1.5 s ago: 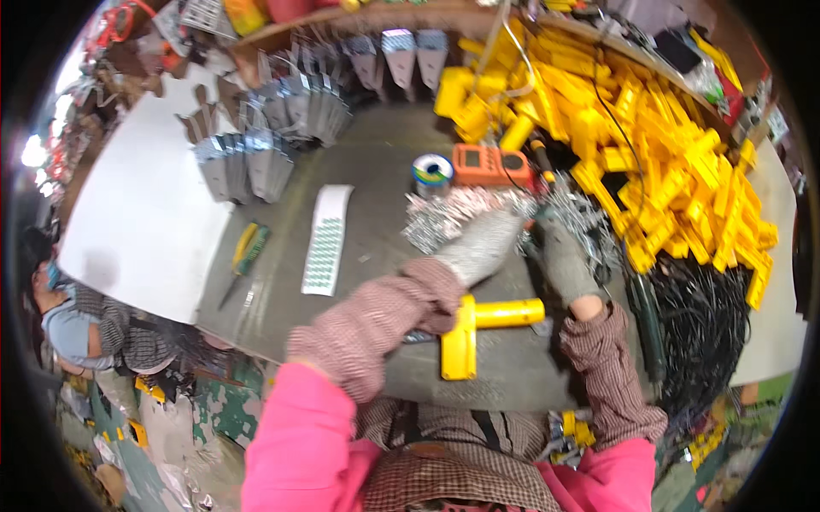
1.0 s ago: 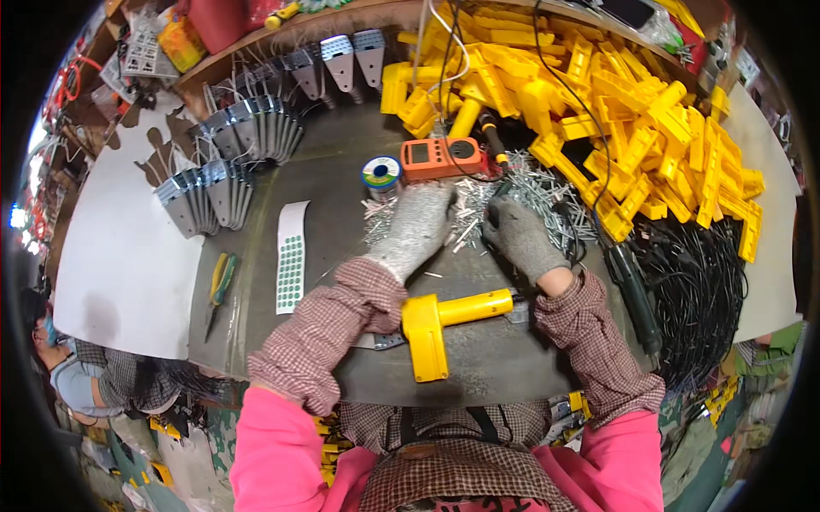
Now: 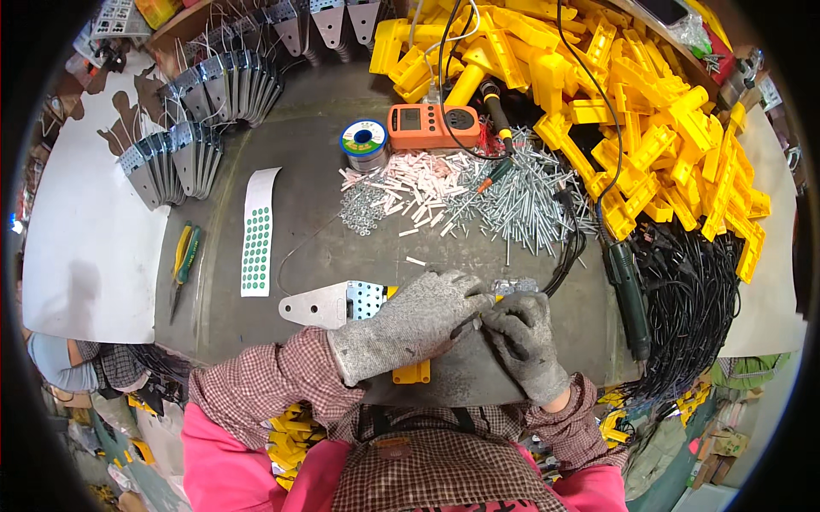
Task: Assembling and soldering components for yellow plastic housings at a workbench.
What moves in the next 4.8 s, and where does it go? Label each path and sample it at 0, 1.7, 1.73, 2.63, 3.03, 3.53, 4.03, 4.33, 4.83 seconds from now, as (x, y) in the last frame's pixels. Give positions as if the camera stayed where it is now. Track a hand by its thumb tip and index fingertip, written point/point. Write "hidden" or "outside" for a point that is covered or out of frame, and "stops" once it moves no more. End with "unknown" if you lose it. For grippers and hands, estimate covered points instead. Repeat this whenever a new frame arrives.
yellow-handled welding tool with metal plate and cord: (410, 364) (399, 315) (399, 315) (403, 341) (405, 341) (405, 329) (414, 330) (412, 322) (405, 318)
dark green electric screwdriver: (628, 297) (628, 297) (628, 297) (628, 297) (628, 297) (628, 297) (630, 287) (621, 269) (595, 334)
left hand: (471, 325)/(488, 299) (469, 254)/(479, 235) (460, 261)/(472, 237) (430, 301)/(431, 291) (432, 292)/(430, 288) (438, 288)/(425, 280) (438, 337)/(478, 290) (483, 323)/(484, 288) (471, 338)/(484, 299)
right hand: (496, 330)/(493, 317) (544, 291)/(547, 257) (542, 319)/(541, 280) (454, 340)/(451, 327) (450, 343)/(448, 328) (486, 348)/(491, 328) (624, 311)/(646, 274) (678, 303)/(613, 203) (610, 382)/(545, 319)

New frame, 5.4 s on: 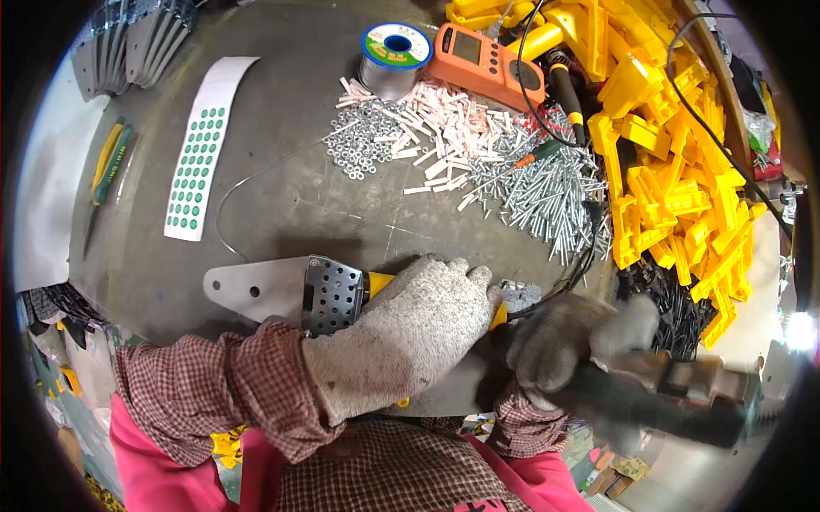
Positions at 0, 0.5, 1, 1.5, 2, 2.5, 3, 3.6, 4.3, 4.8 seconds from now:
yellow-handled welding tool with metal plate and cord: (381, 292) (379, 294) (409, 274) (432, 270) (414, 263) (416, 268) (421, 318) (415, 326) (398, 310) (398, 310)
dark green electric screwdriver: (634, 390) (647, 356) outside outside outside (506, 504) (621, 341) (559, 352) (596, 304) (587, 313)
left hand: (455, 335)/(470, 301) (460, 331)/(472, 292) (470, 315)/(495, 273) (494, 323)/(492, 301) (481, 321)/(484, 288) (481, 318)/(490, 283) (401, 339)/(408, 267) (402, 343)/(407, 271) (399, 166)/(399, 150) (397, 154)/(395, 147)
right hand: (623, 446)/(601, 377) (631, 428)/(618, 322) (528, 423)/(614, 487) outside/(392, 508) outside outside/(464, 474) (596, 448)/(552, 263) (421, 316)/(437, 261) (638, 325)/(647, 283) (635, 318)/(631, 278)

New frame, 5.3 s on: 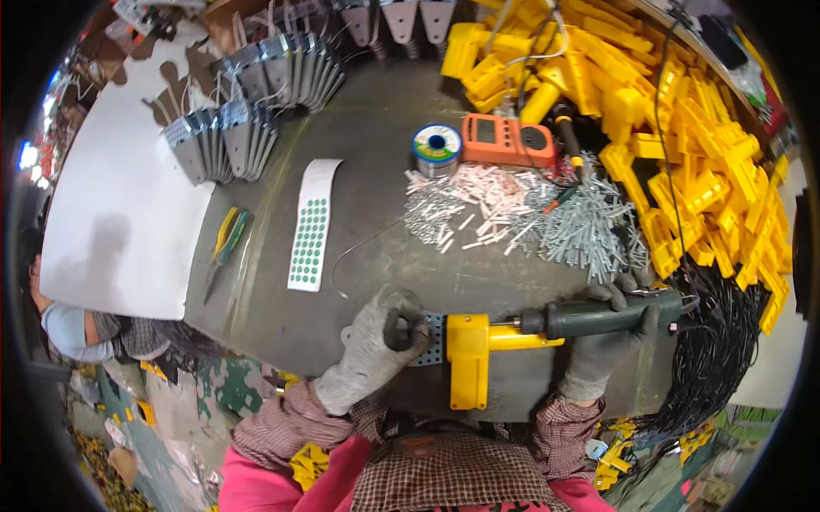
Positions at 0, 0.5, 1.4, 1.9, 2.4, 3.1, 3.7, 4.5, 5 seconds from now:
yellow-handled welding tool with metal plate and cord: (468, 343) (472, 345) (468, 340) (468, 340) (465, 342) (460, 342) (465, 372) (412, 305) (412, 305)
dark green electric screwdriver: (602, 315) (598, 318) (617, 324) (601, 340) (594, 348) (602, 350) (661, 336) hidden hidden
sheet of green round stickers: (313, 225) (313, 225) (313, 225) (313, 225) (313, 225) (313, 225) (313, 225) (313, 225) (328, 209)
left hand: (420, 325)/(415, 314) (432, 341)/(427, 326) (430, 287)/(436, 272) (420, 274)/(415, 263) (433, 376)/(423, 355) (428, 370)/(425, 358) (418, 388)/(421, 340) (339, 252)/(319, 215) (334, 212)/(316, 182)
right hand: (656, 309)/(648, 280) (658, 311)/(644, 289) (670, 320)/(662, 288) (659, 336)/(652, 305) (655, 343)/(642, 325) (646, 354)/(629, 335) (651, 332)/(664, 306) (539, 119)/(535, 117) (537, 136)/(532, 134)

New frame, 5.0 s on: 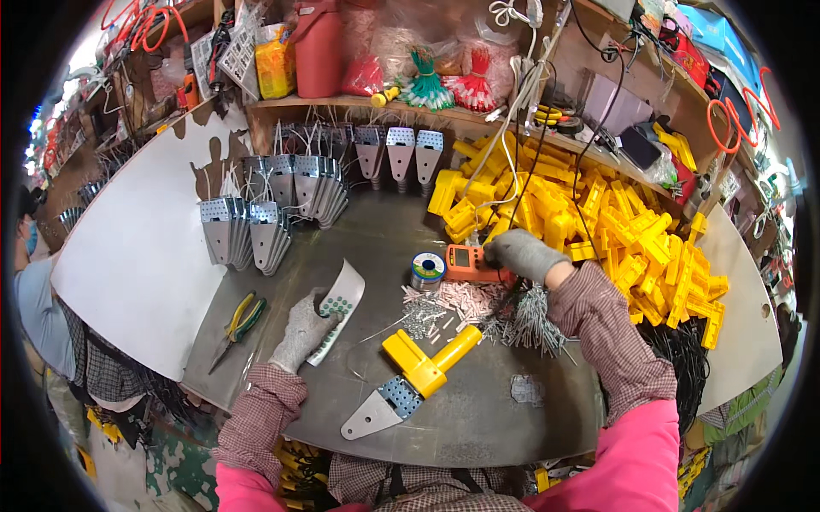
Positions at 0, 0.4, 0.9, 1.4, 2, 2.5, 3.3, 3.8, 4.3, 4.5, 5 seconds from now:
yellow-handled welding tool with metal plate and cord: (422, 374) (422, 374) (422, 374) (422, 371) (421, 351) outside hidden hidden hidden hidden hidden
sheet of green round stickers: (336, 311) (361, 308) (364, 314) (297, 315) stops
metal heating plate with white wires: hidden hidden hidden hidden hidden hidden hidden hidden (445, 401) (446, 417) (422, 412)
left hand: (343, 314)/(327, 287) (362, 308)/(365, 303) (357, 324)/(352, 314) (389, 442)/(390, 403) (466, 371)/(456, 345) (333, 509)/(329, 502) (361, 416)/(370, 405) (341, 129)/(343, 128) (429, 390)/(447, 390) (451, 423)/(471, 396) (468, 427)/(479, 404)
right hand: (498, 258)/(495, 257) (414, 300)/(404, 286) (376, 316)/(375, 305) (427, 337)/(429, 333) (498, 265)/(497, 253) (396, 499)/(376, 487) (448, 390)/(456, 392) (612, 368)/(614, 368) (562, 397)/(550, 389) (567, 304)/(566, 299) (540, 297)/(554, 292)

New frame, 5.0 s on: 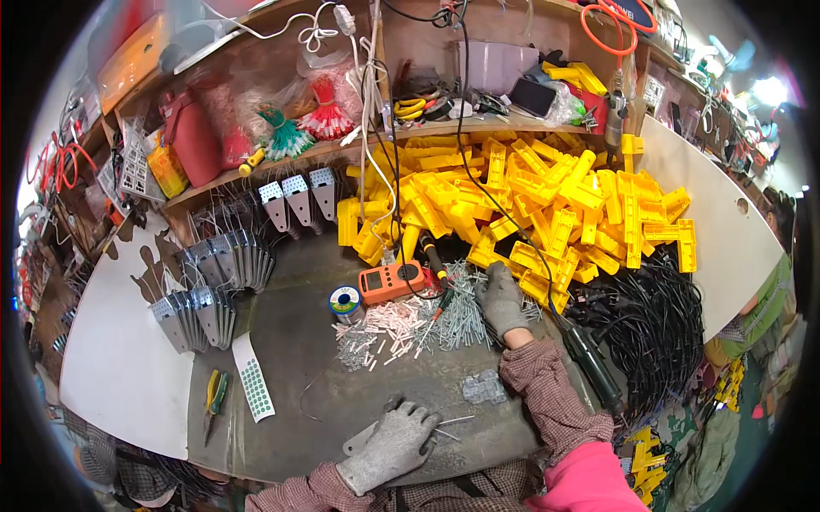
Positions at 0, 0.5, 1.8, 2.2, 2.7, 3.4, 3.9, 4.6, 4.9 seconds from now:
metal heating plate with white wires: (382, 435) (398, 432) (380, 440) (385, 442) (405, 424) (406, 430) (406, 435) stops
yellow plastic housing with handle: (632, 147) (632, 147) (632, 147) (632, 147) (632, 147) (633, 146) (647, 128) (462, 431) (462, 431)
left hand: (433, 439)/(437, 413) (445, 429)/(451, 414) (435, 452)/(418, 411) (428, 442)/(419, 410) (420, 438)/(415, 412) (423, 441)/(422, 414) (429, 443)/(425, 418) (460, 357)/(454, 350) (454, 322)/(451, 320)
right hand: (480, 286)/(493, 275) (488, 278)/(497, 272) (443, 429)/(439, 417) (495, 346)/(494, 334) (628, 242)/(639, 220) (597, 142)/(601, 140) (657, 137)/(672, 127) (531, 341)/(534, 331) (527, 341)/(523, 329)

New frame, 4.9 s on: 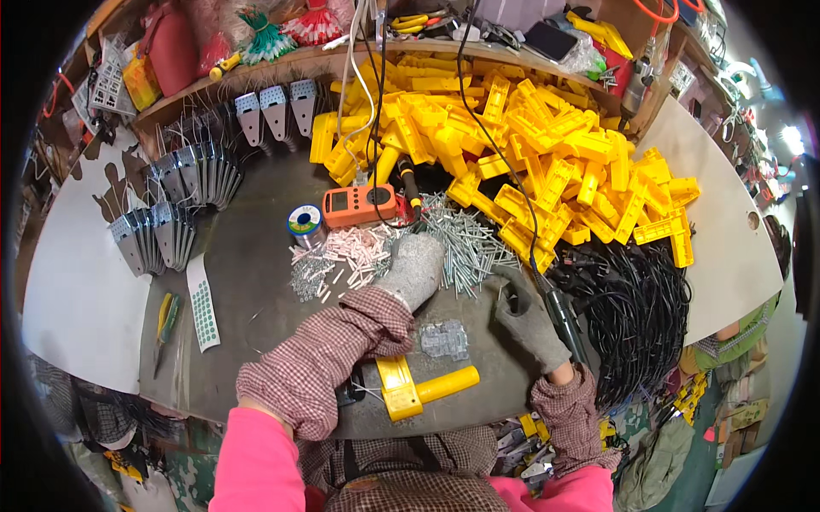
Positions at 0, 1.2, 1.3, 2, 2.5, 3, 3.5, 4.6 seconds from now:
dark green electric screwdriver: (565, 326) (565, 326) (565, 326) (565, 326) (565, 326) (565, 326) (565, 326) (508, 329)
metal heating plate with white wires: (346, 389) (346, 389) (346, 389) (346, 389) (320, 388) (326, 391) (323, 393) (338, 384)
yellow plastic housing with handle: (413, 390) (420, 397) (420, 398) (420, 384) (399, 359) (392, 364) (377, 367) (395, 357)
left hand: (426, 264)/(423, 262) (402, 404)/(426, 379) (395, 403)/(423, 375) (385, 412)/(392, 337) (369, 412)/(362, 359) (372, 412)/(367, 367) (375, 410)/(366, 367) (386, 404)/(377, 360)
right hand: (503, 299)/(500, 284) (456, 414)/(446, 407) (456, 414)/(446, 408) (446, 416)/(442, 396) (435, 394)/(435, 367) (433, 398)/(426, 368) (420, 395)/(407, 361) (561, 307)/(550, 287)

